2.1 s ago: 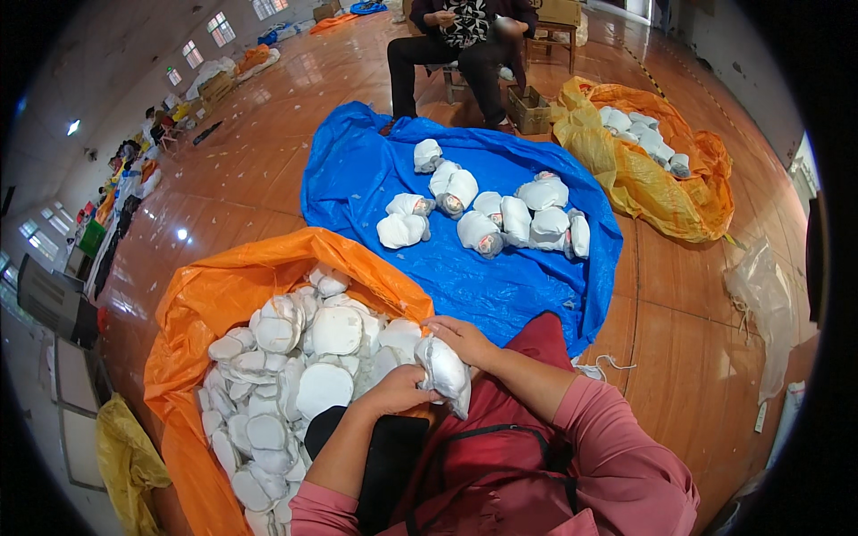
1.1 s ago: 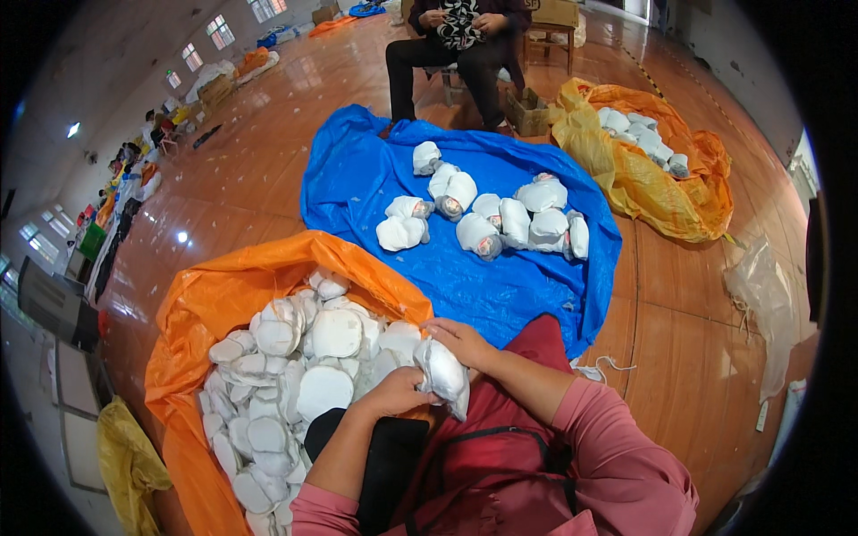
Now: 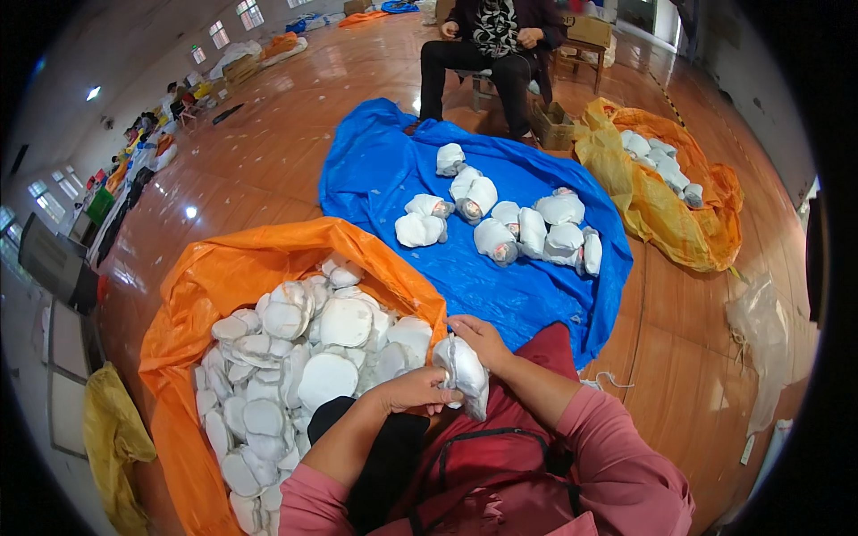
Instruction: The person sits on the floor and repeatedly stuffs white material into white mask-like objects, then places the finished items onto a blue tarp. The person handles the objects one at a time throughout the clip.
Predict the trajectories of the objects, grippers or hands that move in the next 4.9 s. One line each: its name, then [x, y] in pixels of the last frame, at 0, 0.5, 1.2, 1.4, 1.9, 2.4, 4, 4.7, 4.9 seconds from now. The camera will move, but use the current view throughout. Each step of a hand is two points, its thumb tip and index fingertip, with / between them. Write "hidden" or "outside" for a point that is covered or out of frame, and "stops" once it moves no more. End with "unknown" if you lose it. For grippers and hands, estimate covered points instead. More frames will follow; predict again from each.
white fabric plush shell: [463, 373] [471, 382] [453, 400] [445, 395] [448, 391] [440, 391] [416, 397] [427, 401] [425, 404]
left hand: [459, 395]/[456, 398] [473, 429]/[463, 404] [422, 380]/[448, 386] [410, 353]/[445, 360] [424, 337]/[442, 361] [417, 340]/[433, 350] [389, 337]/[429, 353] [396, 344]/[432, 363] [396, 344]/[432, 364]
right hand: [452, 324]/[444, 326] [449, 340]/[446, 342] [441, 349]/[432, 353] [439, 353]/[427, 352] [440, 346]/[426, 344] [438, 344]/[425, 352] [446, 359]/[418, 350] [446, 374]/[426, 353] [444, 377]/[421, 353]

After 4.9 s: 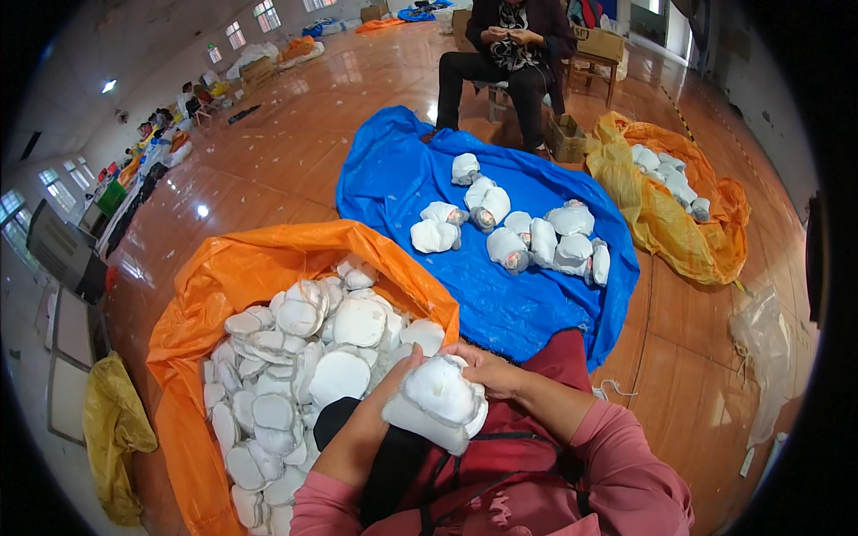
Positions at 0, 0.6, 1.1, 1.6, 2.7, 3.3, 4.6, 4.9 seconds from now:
left hand: [411, 342]/[445, 363] [424, 344]/[443, 353] [440, 361]/[450, 352] [452, 374]/[454, 358] [433, 365]/[437, 350] [440, 358]/[441, 353] [442, 369]/[436, 360] [437, 366]/[431, 358]

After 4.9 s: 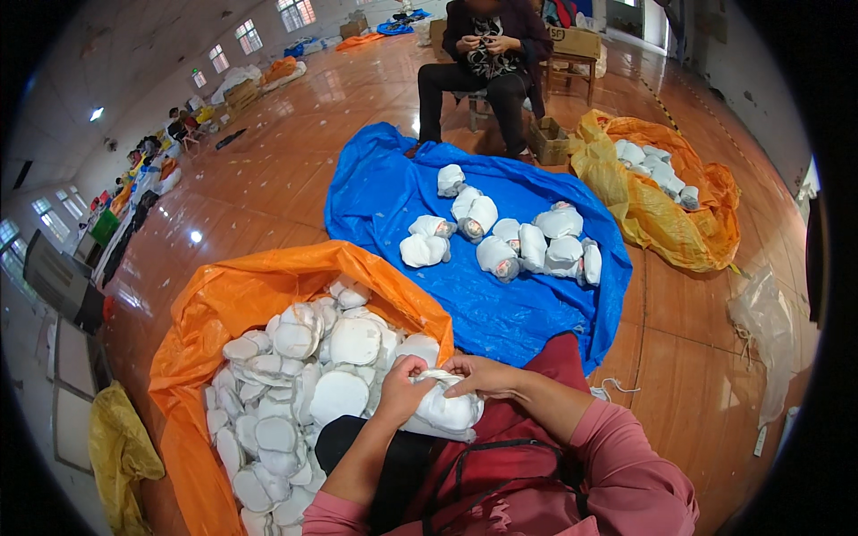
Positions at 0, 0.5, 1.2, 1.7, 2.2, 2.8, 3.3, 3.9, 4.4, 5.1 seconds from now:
white fabric plush shell: [446, 407] [441, 408] [436, 413] [432, 386] [431, 372] [415, 369] [420, 373] [425, 376] [437, 369] [436, 377]
left hand: [432, 380]/[425, 373] [426, 381]/[420, 373] [421, 380]/[425, 376] [395, 356]/[414, 347] [403, 353]/[404, 332] [402, 367]/[382, 341] [424, 380]/[406, 349] [431, 381]/[415, 348] [441, 383]/[422, 345] [439, 385]/[416, 341]
right hand: [445, 394]/[438, 379] [449, 408]/[432, 378] [433, 404]/[424, 378] [443, 357]/[427, 348] [443, 339]/[427, 341] [433, 349]/[422, 345] [420, 381]/[418, 355] [431, 389]/[425, 366] [447, 368]/[446, 353] [450, 383]/[441, 369]

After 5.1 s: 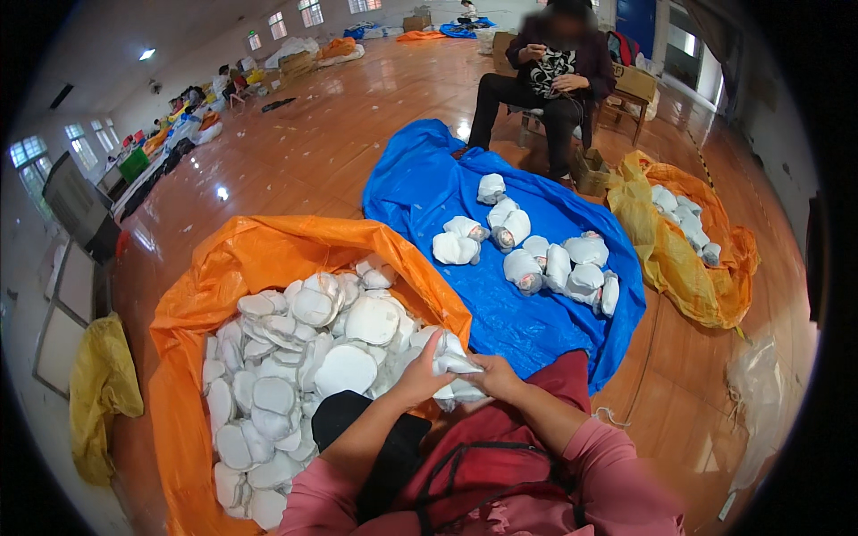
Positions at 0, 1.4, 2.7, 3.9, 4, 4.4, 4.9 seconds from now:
white fabric plush shell: [449, 367] [449, 376] [464, 403] [446, 382] [436, 386] [417, 408] [415, 418]
left hand: [451, 376]/[439, 329] [462, 374]/[441, 343] [468, 391]/[475, 361] [443, 358]/[439, 337] [434, 368]/[429, 347] [413, 406]/[405, 385] [405, 411]/[396, 398]
right hand: [461, 377]/[455, 361] [463, 386]/[456, 368] [475, 349]/[463, 357] [456, 367]/[451, 333] [442, 376]/[439, 340] [419, 398]/[412, 369] [426, 417]/[415, 391]

